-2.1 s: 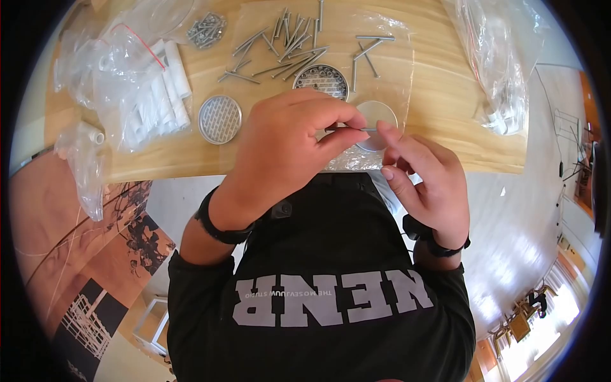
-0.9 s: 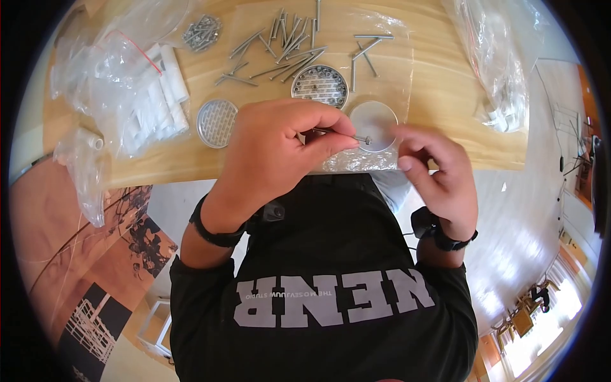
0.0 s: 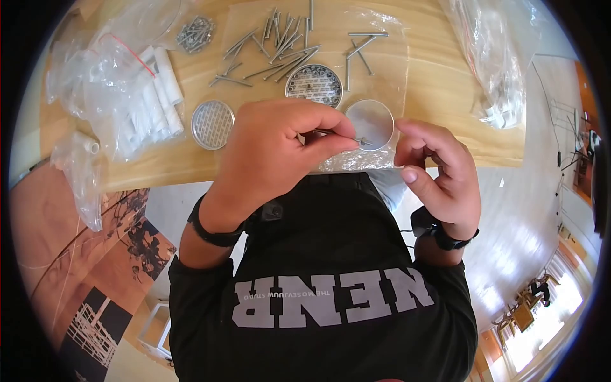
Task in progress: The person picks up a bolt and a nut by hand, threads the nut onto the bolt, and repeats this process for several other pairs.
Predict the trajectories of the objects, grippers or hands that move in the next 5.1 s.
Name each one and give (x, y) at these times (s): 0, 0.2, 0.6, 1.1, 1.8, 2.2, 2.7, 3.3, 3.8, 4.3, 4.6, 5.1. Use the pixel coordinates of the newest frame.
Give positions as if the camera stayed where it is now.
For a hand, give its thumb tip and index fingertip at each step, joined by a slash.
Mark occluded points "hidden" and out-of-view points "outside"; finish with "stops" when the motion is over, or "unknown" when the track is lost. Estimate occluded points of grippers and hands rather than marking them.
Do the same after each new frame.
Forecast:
long silver bolt: (344, 137) (348, 139) (352, 143) (351, 145) (367, 152) (366, 146) (367, 146) (360, 142) (365, 144) (337, 96) hidden hidden
small steel hex nut: (363, 141) (364, 144) (369, 148) (370, 146) (380, 154) (377, 148) (378, 147) (368, 144) (373, 146) hidden hidden hidden
left hand: (338, 142)/(336, 131) (338, 144)/(337, 133) (347, 148)/(346, 135) (352, 153)/(350, 138) (348, 147)/(347, 150) (343, 141)/(340, 144) (341, 143)/(340, 145) (335, 140)/(334, 141) (342, 144)/(344, 147) (313, 136)/(321, 137) (280, 157)/(290, 159) (271, 162)/(279, 163)
right hand: (395, 169)/(388, 133) (388, 172)/(377, 139) (382, 163)/(375, 133) (368, 156)/(370, 142) (390, 170)/(388, 146) (452, 179)/(402, 124) (452, 179)/(382, 146) (455, 172)/(382, 127) (381, 170)/(378, 136) (359, 85)/(349, 75) unknown

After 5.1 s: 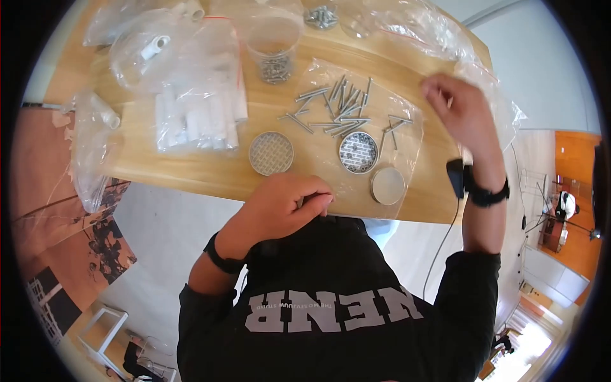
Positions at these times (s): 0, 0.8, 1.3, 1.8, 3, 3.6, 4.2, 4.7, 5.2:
long silver bolt: (394, 126) (405, 146) (365, 183) (328, 163) (333, 177) (360, 189) (365, 197) (367, 195) (372, 195)
small steel hex nut: hidden hidden hidden hidden (368, 154) (375, 189) (378, 197) (379, 194) (383, 195)
left hand: (324, 198)/(328, 200) (341, 193)/(344, 194) (362, 197)/(358, 195) (329, 156)/(329, 169) (327, 182)/(334, 183) (350, 193)/(358, 188) (354, 200)/(364, 194) stops
right hand: (424, 86)/(425, 81) (412, 158)/(415, 156) (368, 200)/(373, 194) (373, 175)/(379, 170) (375, 157)/(377, 153) (376, 191)/(381, 183) (376, 199)/(383, 190) (372, 198)/(378, 189) (385, 206)/(382, 186)

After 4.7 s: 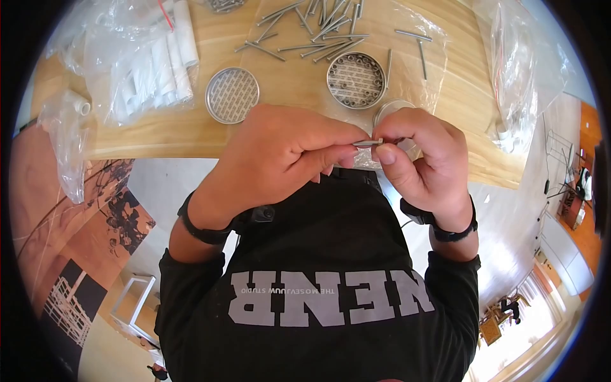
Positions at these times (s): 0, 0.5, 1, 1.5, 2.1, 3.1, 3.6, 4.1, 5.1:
long silver bolt: (361, 143) (368, 143) (373, 147) (370, 145) (378, 151) (373, 154) (375, 157) stops
small steel hex nut: (381, 141) (387, 144) (392, 147) (388, 146) (395, 153) (387, 156) (387, 158) (385, 163) (382, 163)
left hand: (344, 147)/(358, 139) (348, 146)/(364, 137) (356, 147)/(370, 137) (354, 150)/(360, 142) (360, 155)/(361, 147) (357, 159)/(362, 149) (361, 161)/(365, 152) (360, 164)/(360, 152) (363, 168)/(362, 155)
right hand: (370, 147)/(379, 135) (391, 160)/(384, 130) (418, 157)/(398, 142) (428, 158)/(413, 130) (413, 172)/(403, 144) (412, 181)/(405, 148) (413, 182)/(405, 157) (406, 192)/(393, 174) (411, 191)/(401, 169)

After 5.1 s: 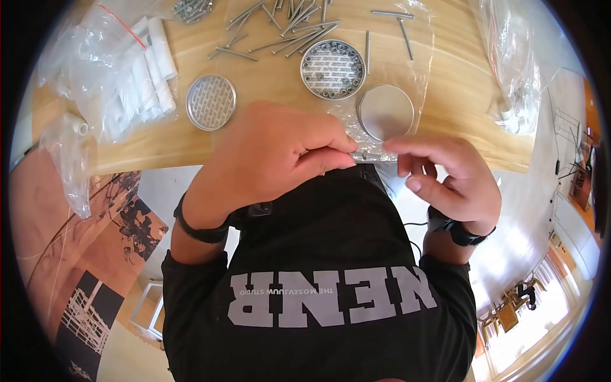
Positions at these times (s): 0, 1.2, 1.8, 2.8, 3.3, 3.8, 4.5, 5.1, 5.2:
long silver bolt: (355, 155) (353, 152) (345, 150) (374, 156) (376, 153) (352, 121) hidden hidden hidden
small steel hex nut: (365, 156) (361, 153) (362, 152) (378, 157) (380, 154) hidden hidden hidden hidden
long silver bolt: (392, 13) (392, 13) (392, 13) (392, 13) (392, 13) (392, 13) (392, 13) (382, 14) (379, 13)
left hand: (345, 163)/(343, 149) (343, 160)/(342, 146) (343, 158)/(336, 136) (343, 153)/(351, 155) (345, 150)/(349, 148) (335, 136)/(335, 135) (259, 162)/(266, 162) (303, 145)/(310, 144) (299, 147)/(304, 145)
right hand: (402, 184)/(388, 161) (400, 174)/(383, 140) (376, 173)/(366, 149) (377, 172)/(372, 143) (404, 177)/(399, 133) (375, 120)/(373, 107) unknown

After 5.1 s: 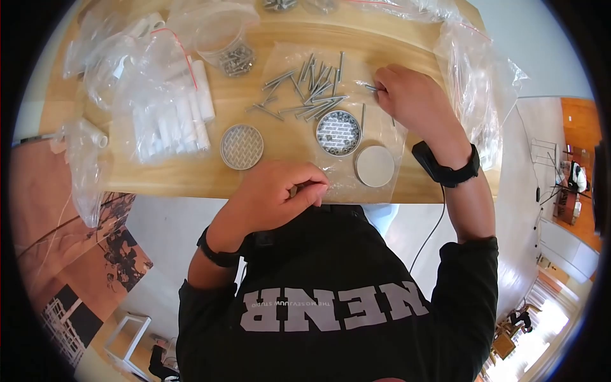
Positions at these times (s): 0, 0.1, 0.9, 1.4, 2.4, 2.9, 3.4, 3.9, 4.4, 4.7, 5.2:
long silver bolt: (375, 89) (373, 88) (330, 184) (326, 182) (317, 180) (334, 186) (344, 190) (348, 187) (349, 196) (348, 190) (346, 187)
small steel hex nut: hidden hidden hidden hidden (345, 166) (353, 188) (361, 192) (364, 189) (363, 197) (361, 190) (359, 186)
left hand: (318, 187)/(322, 187) (315, 188)/(317, 187) (325, 201)/(320, 203) (306, 191)/(291, 205) (307, 186)/(310, 192) (319, 190)/(323, 195) (329, 190)/(333, 197) (333, 189)/(334, 197) (337, 193)/(332, 210) stops
right hand: (382, 89)/(386, 86) (387, 91)/(387, 85) (332, 189)/(334, 180) (340, 137)/(335, 132) (350, 165)/(349, 157) (353, 186)/(355, 180) (354, 192)/(360, 185) (359, 191)/(366, 180) (362, 202)/(366, 189) (360, 197)/(362, 184) (361, 194)/(359, 181)

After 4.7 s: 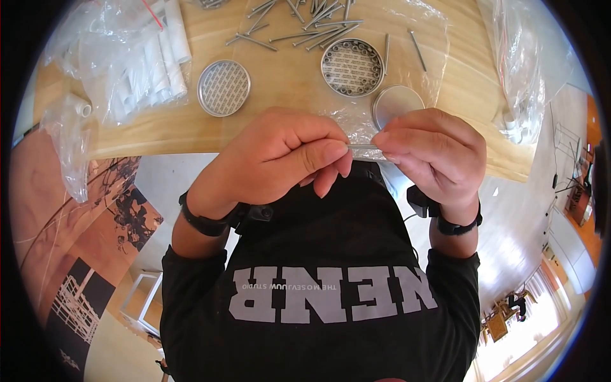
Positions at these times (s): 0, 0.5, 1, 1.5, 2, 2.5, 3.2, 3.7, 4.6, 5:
long silver bolt: (360, 146) (358, 142) (360, 144) (360, 139) (358, 145) (359, 145) (363, 142) (366, 140) (377, 146) (378, 144)
small steel hex nut: (380, 147) (377, 142) (379, 144) (377, 137) (375, 141) (374, 144) (378, 143) (384, 141) (399, 147) (400, 147)
left hand: (344, 148)/(338, 171) (343, 145)/(333, 176) (344, 143)/(334, 173) (345, 142)/(336, 167) (340, 143)/(337, 174) (346, 149)/(337, 174) (347, 141)/(342, 170) (348, 140)/(343, 169) (351, 147)/(346, 158) (353, 145)/(346, 157)
right hand: (378, 158)/(382, 139) (379, 153)/(378, 134) (373, 146)/(379, 131) (368, 146)/(377, 128) (371, 157)/(374, 143) (369, 156)/(374, 136) (384, 146)/(375, 130) (378, 151)/(383, 132) (430, 151)/(391, 129) (452, 173)/(398, 145)

